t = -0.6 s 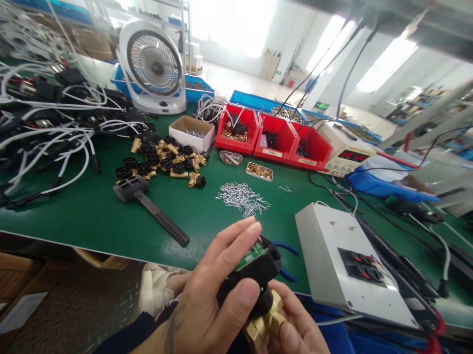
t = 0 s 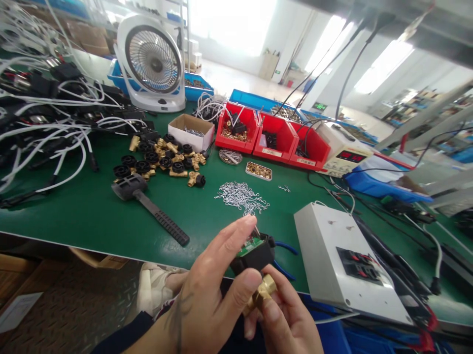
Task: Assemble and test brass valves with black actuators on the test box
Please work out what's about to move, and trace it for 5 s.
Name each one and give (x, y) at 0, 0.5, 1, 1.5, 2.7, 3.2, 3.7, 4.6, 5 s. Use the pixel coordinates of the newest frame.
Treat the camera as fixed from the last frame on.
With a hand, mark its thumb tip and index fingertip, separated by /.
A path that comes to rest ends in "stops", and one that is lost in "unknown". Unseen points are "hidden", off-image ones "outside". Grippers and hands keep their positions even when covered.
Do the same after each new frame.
brass valve with black collar: (262, 291) (267, 293) (260, 279) (241, 260) (240, 261) (257, 291) (264, 300) (241, 270) (239, 268)
black actuator with circuit board and white cable: (253, 255) (260, 251) (252, 244) (235, 236) (234, 238) (248, 253) (254, 257) (238, 242) (237, 242)
blue-handled pliers: (283, 257) (283, 257) (283, 257) (283, 257) (283, 257) hidden hidden (272, 253) (272, 258)
small metal retaining clip: hidden hidden hidden hidden (265, 209) (260, 259) (261, 265) hidden hidden
left hand: (257, 275)/(254, 220) (258, 297)/(253, 236) (254, 288)/(246, 240) (235, 264)/(227, 228) (235, 266)/(228, 228) (245, 295)/(242, 236) (243, 300)/(248, 238) (236, 274)/(235, 229) (236, 274)/(234, 230)
right hand: (267, 294)/(257, 265) (306, 273)/(281, 250) (283, 226)/(263, 224) (253, 208)/(256, 208) (264, 209)/(263, 202) (268, 251)/(261, 252) (272, 262)/(264, 264) (271, 265)/(266, 249) (274, 260)/(268, 255)

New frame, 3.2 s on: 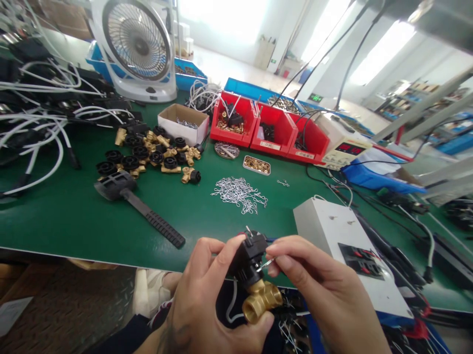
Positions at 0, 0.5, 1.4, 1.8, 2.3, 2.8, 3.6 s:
brass valve with black collar: (261, 298) (269, 307) (242, 273) (240, 271) (239, 272) (242, 277) (241, 281)
black actuator with circuit board and white cable: (249, 254) (255, 259) (237, 242) (236, 242) (235, 242) (240, 244) (239, 249)
blue-handled pliers: hidden hidden (274, 251) (274, 257) (294, 262) (391, 237) (274, 267)
left hand: (247, 301)/(243, 238) (245, 305)/(249, 240) (237, 276)/(235, 229) (236, 276)/(234, 229) (234, 276)/(235, 229) (237, 283)/(241, 232) (237, 285)/(239, 233)
right hand: (272, 254)/(265, 257) (278, 268)/(269, 271) (272, 264)/(267, 247) (276, 259)/(269, 253) (292, 266)/(281, 251) (325, 238)/(321, 227) (289, 262)/(279, 255)

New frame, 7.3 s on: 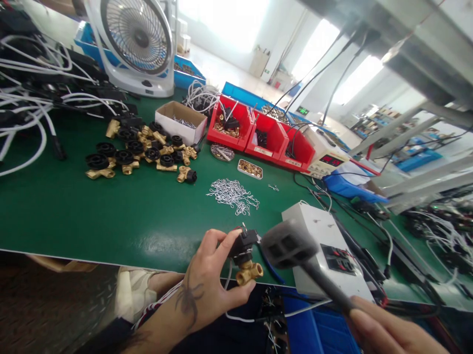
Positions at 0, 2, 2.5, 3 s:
left hand: (244, 275)/(243, 231) (247, 275)/(246, 231) (249, 279)/(249, 232) (249, 273)/(243, 243)

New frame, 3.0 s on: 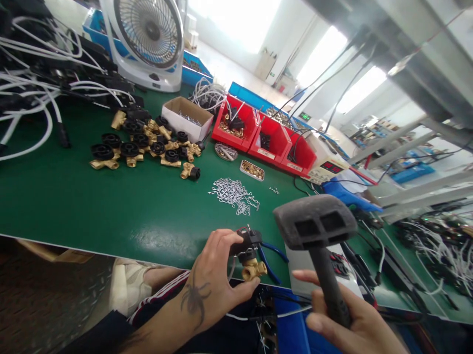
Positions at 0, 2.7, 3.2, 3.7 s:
left hand: (248, 273)/(245, 243) (247, 274)/(242, 261) stops

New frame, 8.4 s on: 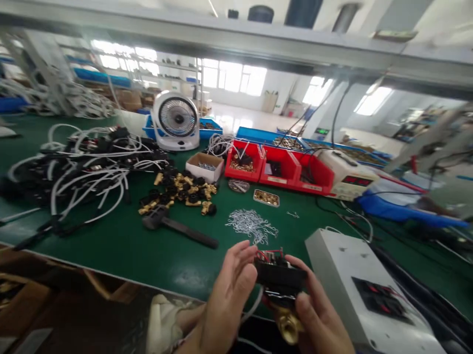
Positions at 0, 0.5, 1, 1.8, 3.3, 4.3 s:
brass valve with black collar: (287, 321) (273, 321) (282, 350) hidden (281, 328) (261, 321)
black actuator with circuit board and white cable: (279, 272) (265, 273) (274, 292) (278, 306) (265, 275) (265, 272)
left hand: (257, 266)/(259, 250) (259, 265)/(260, 260) (270, 282)/(273, 270) (297, 339)/(271, 275) (253, 265)/(266, 267) (244, 262)/(263, 263)
right hand: (299, 291)/(284, 261) (335, 243)/(335, 242) (333, 238)/(334, 242) (338, 232)/(343, 251) stops

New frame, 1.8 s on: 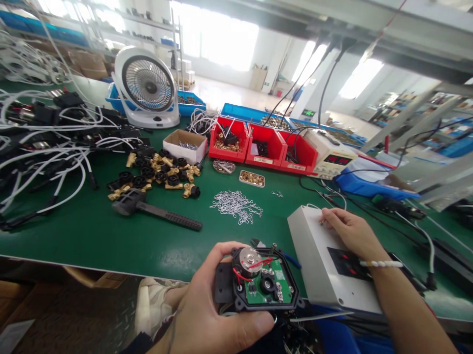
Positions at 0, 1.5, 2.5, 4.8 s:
brass valve with black collar: hidden (261, 301) (242, 296) (227, 283)
black actuator with circuit board and white cable: (259, 281) (247, 253) (247, 249) (233, 241)
left hand: (276, 312)/(253, 252) (234, 244)/(249, 245) (226, 242)/(246, 241) (211, 230)/(239, 241)

